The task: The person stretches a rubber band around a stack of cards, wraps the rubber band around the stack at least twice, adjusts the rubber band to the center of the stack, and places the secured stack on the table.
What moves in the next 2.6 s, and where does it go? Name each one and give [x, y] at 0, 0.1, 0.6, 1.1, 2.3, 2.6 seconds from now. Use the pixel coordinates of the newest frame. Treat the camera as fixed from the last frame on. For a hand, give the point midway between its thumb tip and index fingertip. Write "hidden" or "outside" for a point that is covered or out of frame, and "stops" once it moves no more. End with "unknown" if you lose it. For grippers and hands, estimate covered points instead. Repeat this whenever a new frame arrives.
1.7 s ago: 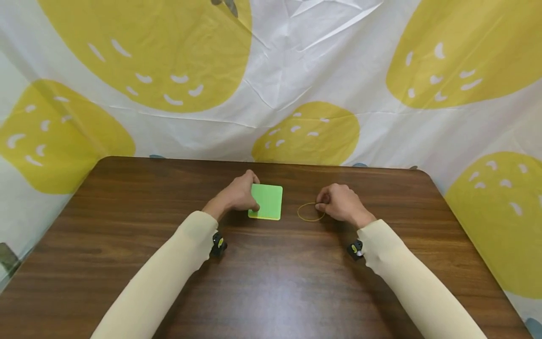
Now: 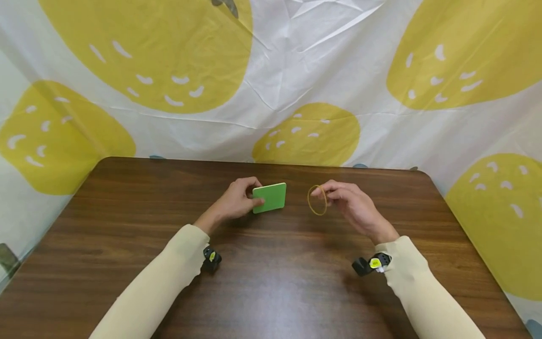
stack of green square cards: [269, 198] [270, 196] [272, 189] [274, 188] [284, 196] [277, 178]
yellow rubber band: [318, 200] [316, 199] [316, 188] [307, 187] [297, 201] [288, 196]
left hand: [267, 196] [268, 195] [269, 189] [270, 187] [280, 192] [273, 177]
right hand: [321, 191] [319, 191] [312, 183] [303, 187] [292, 198] [288, 216]

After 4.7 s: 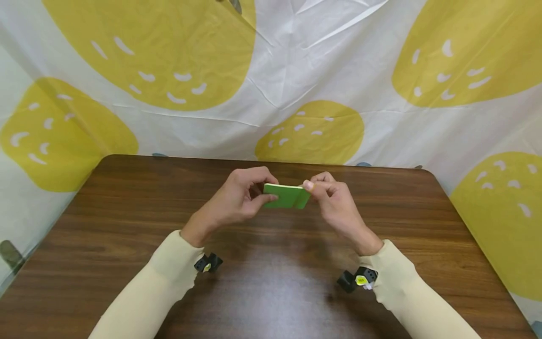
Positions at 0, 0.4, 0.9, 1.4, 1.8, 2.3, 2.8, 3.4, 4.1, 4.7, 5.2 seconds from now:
stack of green square cards: [286, 196] [284, 195] [286, 198] [287, 196] [289, 195] [289, 196] [293, 198] [294, 196] [297, 199] [296, 198] [289, 188]
left hand: [280, 196] [280, 194] [282, 194] [280, 183] [281, 183] [283, 184] [285, 184] [285, 185] [289, 186] [288, 185] [277, 174]
right hand: [304, 186] [305, 181] [303, 185] [304, 184] [306, 185] [303, 187] [301, 186] [303, 185] [302, 187] [300, 186] [301, 199]

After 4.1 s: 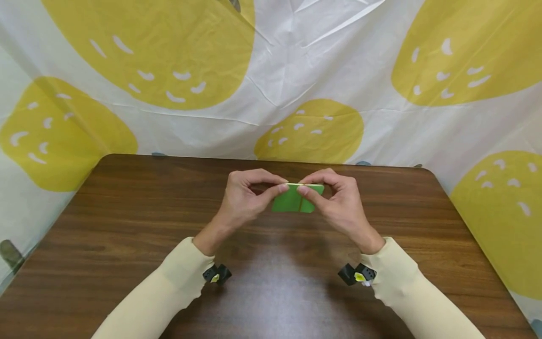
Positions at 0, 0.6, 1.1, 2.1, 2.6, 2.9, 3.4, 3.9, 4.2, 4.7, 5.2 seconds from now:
stack of green square cards: [296, 198] [296, 197] [289, 187] [294, 176] [300, 168] [297, 168] [299, 168] [305, 173] [301, 172] [292, 173] [292, 179]
yellow rubber band: [302, 199] [300, 199] [293, 186] [298, 176] [303, 168] [301, 168] [301, 168] [305, 173] [300, 172] [292, 173] [291, 179]
left hand: [289, 185] [287, 184] [277, 172] [279, 167] [281, 190] [282, 189] [285, 190] [288, 192] [284, 191] [277, 193] [279, 184]
right hand: [301, 186] [300, 184] [301, 198] [301, 197] [303, 189] [302, 190] [298, 190] [296, 192] [302, 189] [311, 178] [309, 182]

